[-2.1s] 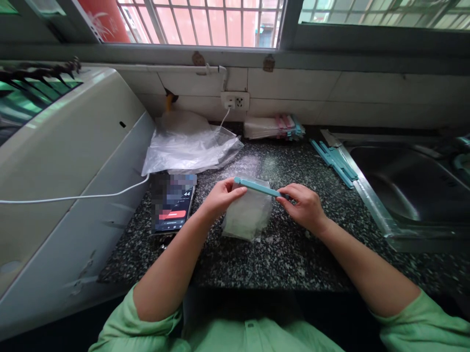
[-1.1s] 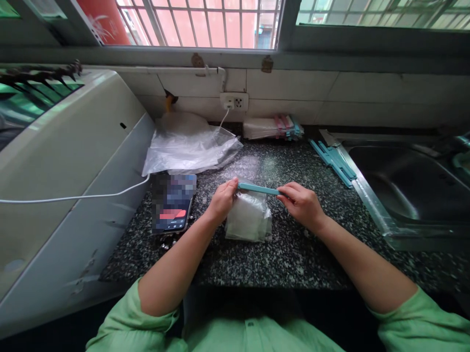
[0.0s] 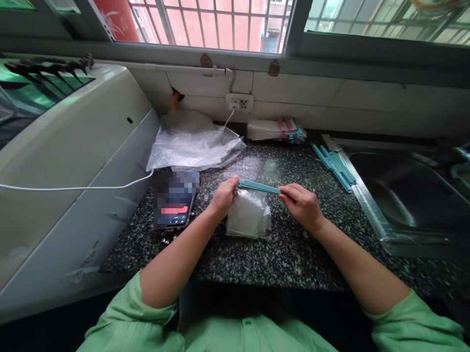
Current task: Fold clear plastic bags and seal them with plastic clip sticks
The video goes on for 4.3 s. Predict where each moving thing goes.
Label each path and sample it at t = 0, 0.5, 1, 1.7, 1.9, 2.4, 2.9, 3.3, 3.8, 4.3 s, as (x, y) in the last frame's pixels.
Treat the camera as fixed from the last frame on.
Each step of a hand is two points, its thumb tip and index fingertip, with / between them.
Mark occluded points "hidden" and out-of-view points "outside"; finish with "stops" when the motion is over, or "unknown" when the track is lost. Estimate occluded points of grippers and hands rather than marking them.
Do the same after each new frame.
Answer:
teal plastic clip stick: (259, 187) (265, 185) (275, 182) (296, 180) (298, 180) (295, 180) (295, 186) (297, 194) (295, 194) (297, 190)
left hand: (241, 175)/(240, 186) (237, 175)/(237, 186) (236, 173)/(236, 182) (229, 170)/(232, 177) (228, 170)/(232, 176) (228, 168)/(231, 178) (232, 171)/(233, 180) (233, 170)/(233, 179) (233, 169)/(233, 183) (238, 173)/(242, 180)
right hand: (280, 194)/(276, 190) (285, 190)/(280, 187) (290, 187)/(286, 182) (295, 184)/(295, 178) (297, 183)/(298, 177) (298, 183)/(298, 177) (288, 189)/(288, 185) (284, 192)/(285, 187) (282, 196)/(284, 190) (288, 190)/(288, 187)

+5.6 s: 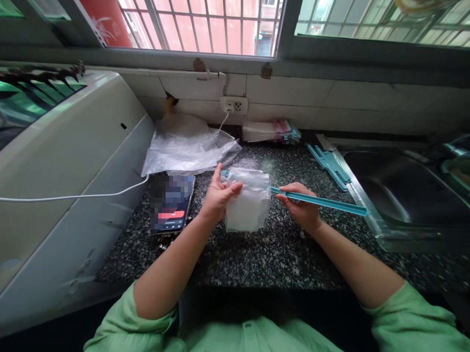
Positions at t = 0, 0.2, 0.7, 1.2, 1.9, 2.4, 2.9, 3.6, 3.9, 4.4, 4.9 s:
small folded clear plastic bag: (248, 200) (250, 208) (250, 206) (246, 204) (248, 210) (249, 214) (250, 216) (251, 217) (250, 218) (252, 218) (262, 201)
teal plastic clip stick: (288, 195) (286, 195) (283, 195) (276, 192) (251, 189) (248, 190) (249, 190) (255, 195) (254, 195) (254, 195) (266, 180)
left hand: (244, 184)/(224, 164) (249, 189)/(244, 178) (247, 186)/(241, 192) (243, 184)/(238, 190) (248, 189)/(240, 199) (250, 192)/(242, 200) (253, 195)/(250, 195) (246, 186)/(241, 195) (250, 189)/(244, 195) (250, 188)/(242, 197) (257, 200)/(248, 211)
right hand: (277, 195)/(279, 191) (276, 196)/(277, 192) (272, 197)/(273, 194) (277, 195)/(277, 192) (273, 201)/(268, 195) (270, 202)/(264, 197) (270, 201)/(264, 196) (271, 199)/(272, 186) (267, 203)/(271, 206) (268, 203)/(272, 206) (278, 191)/(281, 195)

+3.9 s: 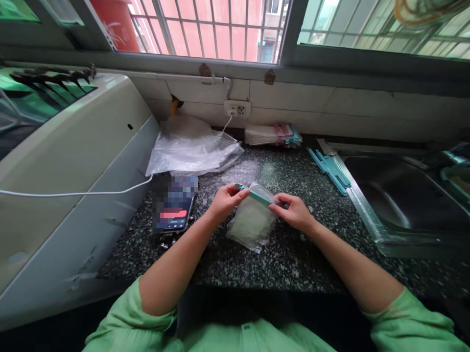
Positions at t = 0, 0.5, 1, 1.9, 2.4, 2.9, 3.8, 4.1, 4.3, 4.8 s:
small folded clear plastic bag: (252, 218) (254, 219) (263, 202) (250, 209) (261, 182) (275, 145) (274, 133) stops
teal plastic clip stick: (256, 196) (257, 196) (268, 182) (254, 191) (265, 167) (285, 135) (288, 129) (291, 132) stops
left hand: (252, 190)/(245, 197) (252, 190)/(243, 198) (258, 202)/(249, 213) (253, 190)/(243, 195) (254, 186)/(250, 190) (262, 150)/(261, 154) (256, 158)/(259, 155) (237, 184)/(238, 179) (222, 185)/(222, 178) (216, 182)/(216, 170)
right hand: (268, 205)/(272, 208) (269, 205)/(272, 208) (279, 193)/(282, 197) (270, 199)/(271, 190) (278, 178)/(277, 176) (291, 147)/(292, 146) (281, 139)/(283, 137) (228, 164)/(229, 157) (214, 164)/(213, 162) (237, 166)/(236, 167)

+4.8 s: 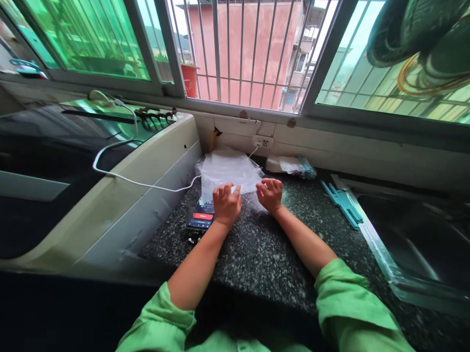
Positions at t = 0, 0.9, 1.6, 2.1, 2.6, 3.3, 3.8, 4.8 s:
clear plastic bag: (228, 178) (295, 240) (292, 237) (290, 232) (284, 209) (283, 212) (283, 210) (289, 207)
left hand: (239, 196)/(241, 186) (263, 228)/(270, 227) (256, 230)/(264, 227) (265, 221)/(262, 224) (257, 213)/(254, 203) (260, 215)/(257, 203) (266, 226)/(262, 227) (258, 217)/(263, 212)
right hand: (258, 186)/(256, 186) (348, 276)/(341, 274) (317, 231)/(311, 232) (317, 235)/(315, 233) (310, 218)/(318, 229) (302, 232)/(305, 235) (301, 235)/(303, 235) (315, 232)/(313, 232)

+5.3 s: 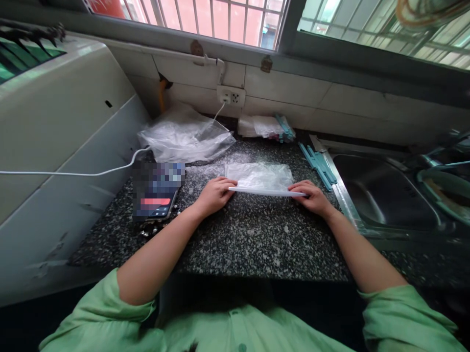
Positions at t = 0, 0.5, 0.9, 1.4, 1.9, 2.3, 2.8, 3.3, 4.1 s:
clear plastic bag: (262, 180) (256, 171) (253, 175) (250, 175) (251, 174) (259, 180) (261, 182) (252, 192) (250, 191)
left hand: (234, 191)/(238, 190) (226, 176)/(226, 183) (225, 177)/(223, 173) (223, 180)/(227, 178) (225, 187)/(226, 188) (242, 195)/(246, 195) (239, 191)/(240, 191) (238, 191)/(241, 187) (230, 193)/(240, 186)
right hand: (292, 196)/(288, 194) (285, 171)/(287, 179) (280, 169)/(284, 174) (265, 186)/(266, 186) (267, 183)/(267, 185) (250, 198)/(250, 188) (259, 196)/(254, 193) (271, 197)/(270, 199) (274, 200)/(273, 203)

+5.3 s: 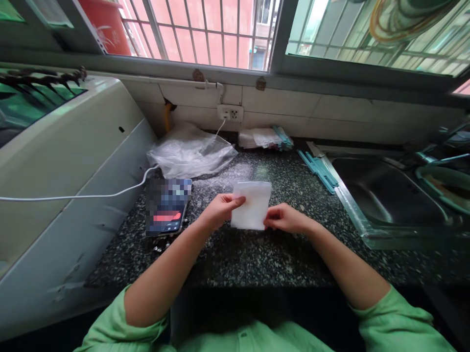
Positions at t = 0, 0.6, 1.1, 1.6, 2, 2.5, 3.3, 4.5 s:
clear plastic bag: (251, 205) (252, 230) (258, 217) (251, 211) (250, 209) (249, 209) (246, 209) (250, 219)
teal plastic clip stick: hidden hidden hidden (309, 163) (307, 160) (306, 161) (269, 182) (254, 198)
left hand: (249, 199)/(248, 205) (253, 201)/(248, 205) (255, 207)/(252, 210) (254, 203)/(249, 206) (252, 201)/(249, 204) (251, 200)/(249, 204) (249, 198)/(246, 199) (254, 209)/(251, 209)
right hand: (262, 223)/(265, 227) (266, 208)/(270, 214) (270, 205)/(275, 209) (298, 178)/(297, 181) (310, 167)/(314, 167) (308, 167)/(312, 170) (278, 192)/(281, 194) (276, 200)/(274, 205)

